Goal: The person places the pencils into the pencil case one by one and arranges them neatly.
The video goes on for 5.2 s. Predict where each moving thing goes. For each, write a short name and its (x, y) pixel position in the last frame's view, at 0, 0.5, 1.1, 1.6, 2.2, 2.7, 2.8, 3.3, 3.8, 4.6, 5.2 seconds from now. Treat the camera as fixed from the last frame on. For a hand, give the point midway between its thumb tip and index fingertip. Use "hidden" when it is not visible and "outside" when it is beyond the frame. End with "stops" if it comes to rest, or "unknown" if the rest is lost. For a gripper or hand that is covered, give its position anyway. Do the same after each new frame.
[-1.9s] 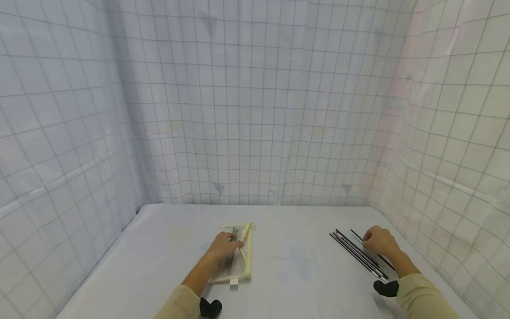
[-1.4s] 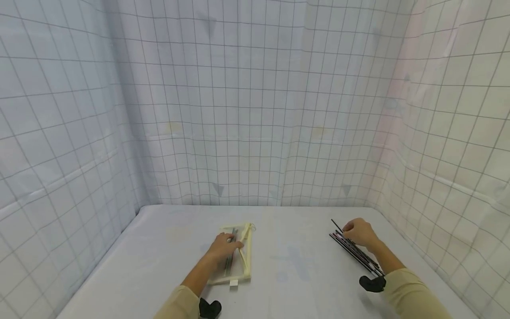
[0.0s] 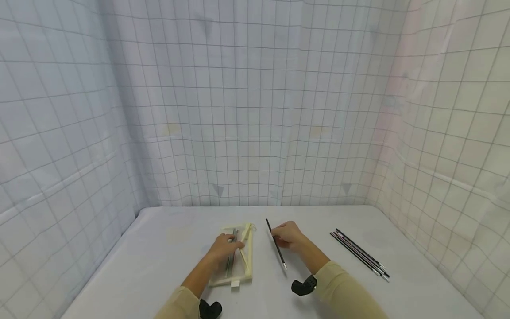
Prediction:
thin dark pencil with silver end: (276, 245) (264, 249) (250, 252) (244, 253) hidden hidden hidden hidden hidden hidden hidden
right hand: (264, 233) (252, 237) (239, 237) (234, 240) (232, 242) (242, 238) (245, 237) (259, 232) (276, 227) (309, 223) (331, 225)

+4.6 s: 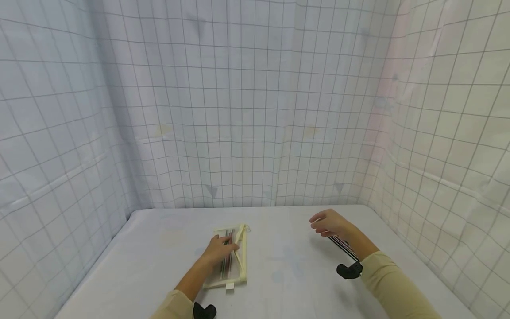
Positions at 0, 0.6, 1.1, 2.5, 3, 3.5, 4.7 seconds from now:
thin dark pencil with silver end: (353, 248) (353, 248) (353, 248) (352, 242) (336, 236) (314, 239) (270, 250)
right hand: (303, 223) (325, 225) (341, 237) (339, 237) (321, 230) (302, 231) (257, 242)

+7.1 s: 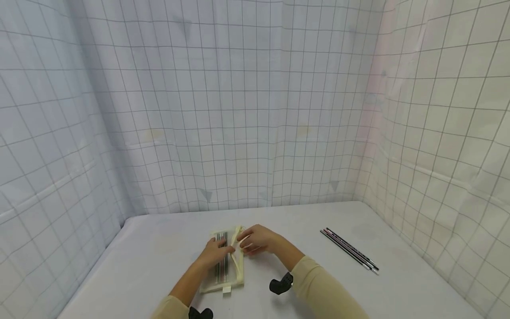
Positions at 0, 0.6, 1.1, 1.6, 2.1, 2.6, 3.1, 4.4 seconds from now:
right hand: (231, 243) (242, 239) (256, 236) (274, 231) (291, 229) (311, 227) (333, 232) (341, 239)

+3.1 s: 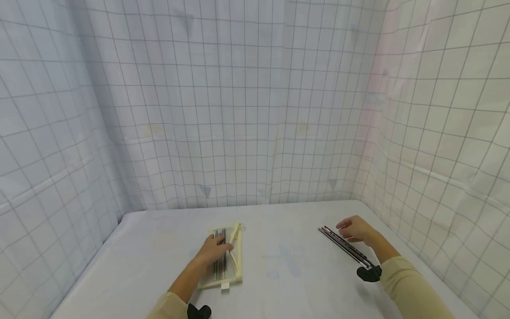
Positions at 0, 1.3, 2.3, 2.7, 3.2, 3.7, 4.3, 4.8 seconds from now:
thin dark pencil with silver end: (347, 244) (354, 243) (323, 231) (306, 231) (286, 239) (267, 245) (249, 252) (238, 254)
right hand: (330, 230) (339, 237) (309, 228) (294, 228) (272, 233) (254, 237) (236, 243) (225, 243)

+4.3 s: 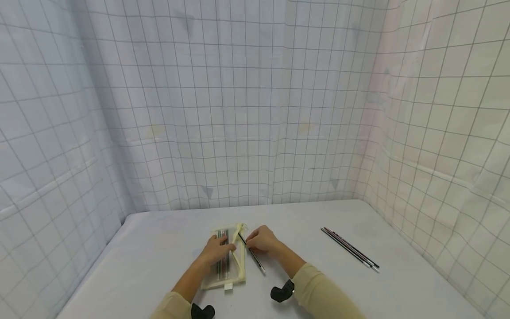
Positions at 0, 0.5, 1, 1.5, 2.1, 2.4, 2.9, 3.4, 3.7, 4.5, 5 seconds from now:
thin dark pencil with silver end: (252, 253) (241, 255) hidden hidden hidden hidden hidden hidden hidden hidden hidden
right hand: (239, 244) (227, 244) (226, 243) (225, 243) (239, 242) (248, 239) (266, 231) (280, 229) (287, 228) (309, 226) (324, 227)

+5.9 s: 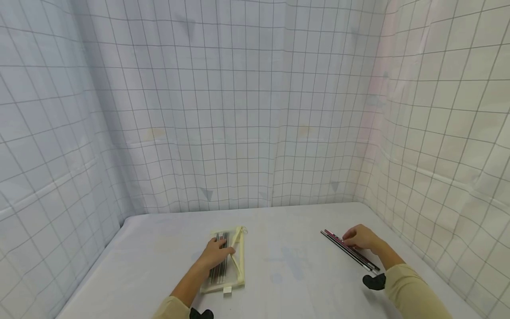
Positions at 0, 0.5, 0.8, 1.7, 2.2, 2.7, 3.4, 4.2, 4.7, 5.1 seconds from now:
thin black pencil: (355, 252) (355, 252) (356, 252) (357, 243) (342, 237) (327, 239) (309, 243) (268, 252) (251, 253) (241, 256)
right hand: (335, 241) (336, 242) (336, 243) (335, 235) (325, 227) (311, 227) (294, 231) (254, 242) (238, 243) (228, 243)

